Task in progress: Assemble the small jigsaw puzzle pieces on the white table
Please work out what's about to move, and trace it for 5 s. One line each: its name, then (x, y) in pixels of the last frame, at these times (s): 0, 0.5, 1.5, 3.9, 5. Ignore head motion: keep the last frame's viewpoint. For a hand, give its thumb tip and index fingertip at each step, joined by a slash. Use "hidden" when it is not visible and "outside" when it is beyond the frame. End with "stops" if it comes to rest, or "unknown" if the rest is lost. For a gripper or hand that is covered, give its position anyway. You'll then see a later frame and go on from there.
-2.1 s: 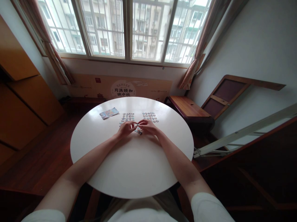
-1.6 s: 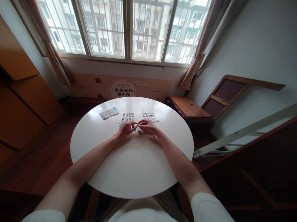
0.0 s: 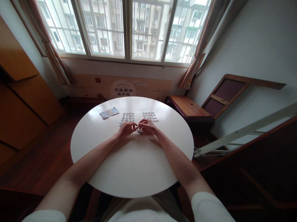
small jigsaw puzzle piece: (138, 126) (138, 126) (146, 125) (146, 125) hidden
right hand: (138, 125)/(139, 125) (139, 125)/(140, 125) (147, 124)/(146, 125) (146, 122)/(146, 123) (139, 134)/(138, 130)

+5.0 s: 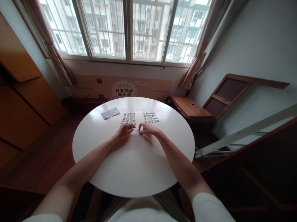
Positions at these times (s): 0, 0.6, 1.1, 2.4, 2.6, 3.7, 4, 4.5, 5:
right hand: (140, 134)/(139, 131) (137, 129)/(140, 128) stops

